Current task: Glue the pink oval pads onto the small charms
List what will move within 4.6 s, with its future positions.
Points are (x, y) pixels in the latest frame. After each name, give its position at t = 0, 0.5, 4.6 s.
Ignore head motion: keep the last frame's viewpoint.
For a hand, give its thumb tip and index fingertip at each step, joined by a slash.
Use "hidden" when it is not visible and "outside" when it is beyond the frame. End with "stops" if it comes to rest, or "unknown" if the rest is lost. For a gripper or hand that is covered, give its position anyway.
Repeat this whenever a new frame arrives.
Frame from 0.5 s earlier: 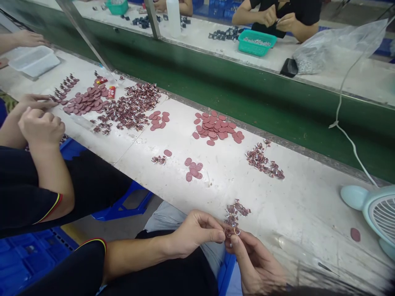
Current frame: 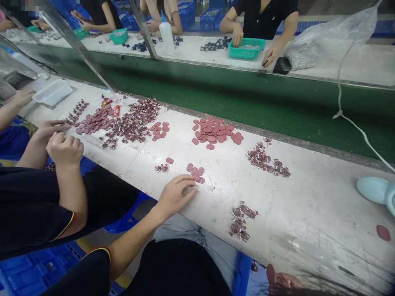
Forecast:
pink oval pad: (253, 275) outside (255, 268)
small metal charm: (256, 275) outside (255, 267)
pink oval pad: (188, 183) (184, 185) (226, 221)
left hand: (198, 190)/(197, 189) (197, 190)/(187, 186) (224, 221)/(229, 217)

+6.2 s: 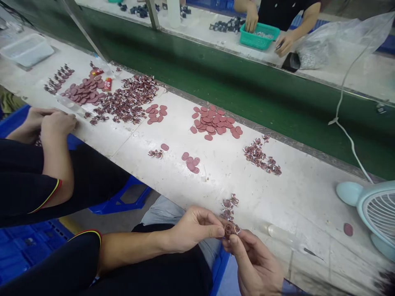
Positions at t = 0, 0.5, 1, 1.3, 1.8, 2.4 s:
pink oval pad: (229, 229) (234, 262) (236, 278) (228, 260) (229, 259) (231, 258)
small metal charm: (235, 229) (236, 262) (237, 281) (228, 262) (229, 260) (231, 257)
pink oval pad: (191, 166) (190, 169) (189, 171) (189, 173) (187, 175) hidden
left hand: (227, 233)/(222, 236) (193, 178)/(199, 175) (191, 169)/(192, 166) (189, 173)/(196, 169) (188, 175)/(194, 172) (191, 175)/(197, 173)

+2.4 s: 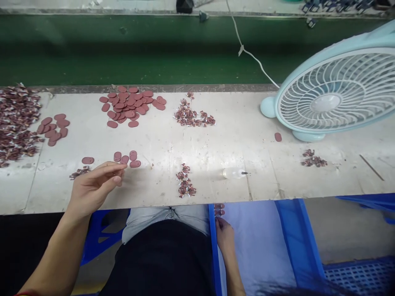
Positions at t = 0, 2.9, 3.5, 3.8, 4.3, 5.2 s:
clear glue bottle: (233, 173) (234, 195) (233, 175) stops
pink oval pad: hidden (169, 206) (154, 192) (159, 196) (174, 209) (178, 203)
small metal charm: hidden hidden (192, 191) (206, 188) (184, 205) (187, 197)
left hand: (123, 173)/(127, 167) (166, 208)/(181, 197) (149, 194)/(163, 187) (156, 199)/(168, 191) (171, 218)/(177, 203) (175, 211)/(178, 209)
right hand: (212, 215)/(212, 221) (197, 182)/(191, 179) (187, 196)/(190, 189) (200, 192)/(204, 191) (175, 210)/(184, 206) (179, 207)/(189, 200)

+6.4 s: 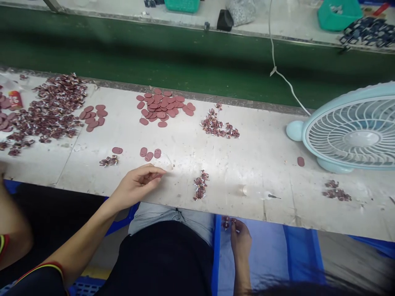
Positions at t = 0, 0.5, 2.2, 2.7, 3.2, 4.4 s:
pink oval pad: (154, 175) (155, 177) (196, 214) (195, 213) (170, 197) (174, 201)
left hand: (162, 177)/(166, 174) (156, 177)/(160, 170) (196, 216)/(205, 208) (196, 214)/(203, 207) (172, 199)/(177, 193) (179, 205)/(183, 199)
right hand: (231, 219)/(233, 222) (239, 220)/(241, 225) unknown

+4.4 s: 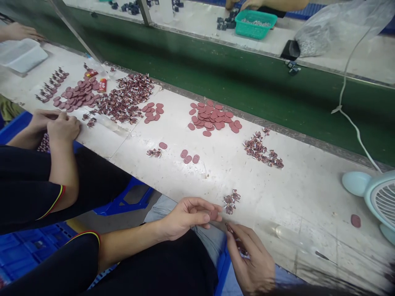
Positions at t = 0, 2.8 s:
left hand: (213, 219)/(214, 213) (201, 162)/(201, 157)

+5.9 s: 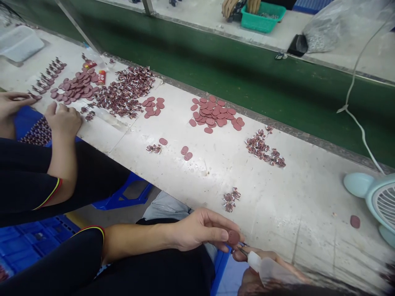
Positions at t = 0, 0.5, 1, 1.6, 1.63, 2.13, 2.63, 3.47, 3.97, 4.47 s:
pink oval pad: (233, 237) (232, 236) (213, 210) (216, 216) (218, 218) (227, 230) (226, 230) (228, 229) (248, 261) (261, 281)
small metal charm: hidden hidden hidden (239, 228) (241, 232) (235, 231) (233, 230) (235, 228) (253, 262) (264, 284)
left hand: (228, 235)/(237, 231) (227, 234)/(237, 231) (212, 210)/(218, 206) (216, 219)/(221, 212) (217, 221)/(222, 213) (221, 237)/(227, 221) (222, 238)/(220, 225) (227, 235)/(221, 237) (210, 199)/(210, 196) (188, 162)/(188, 165)

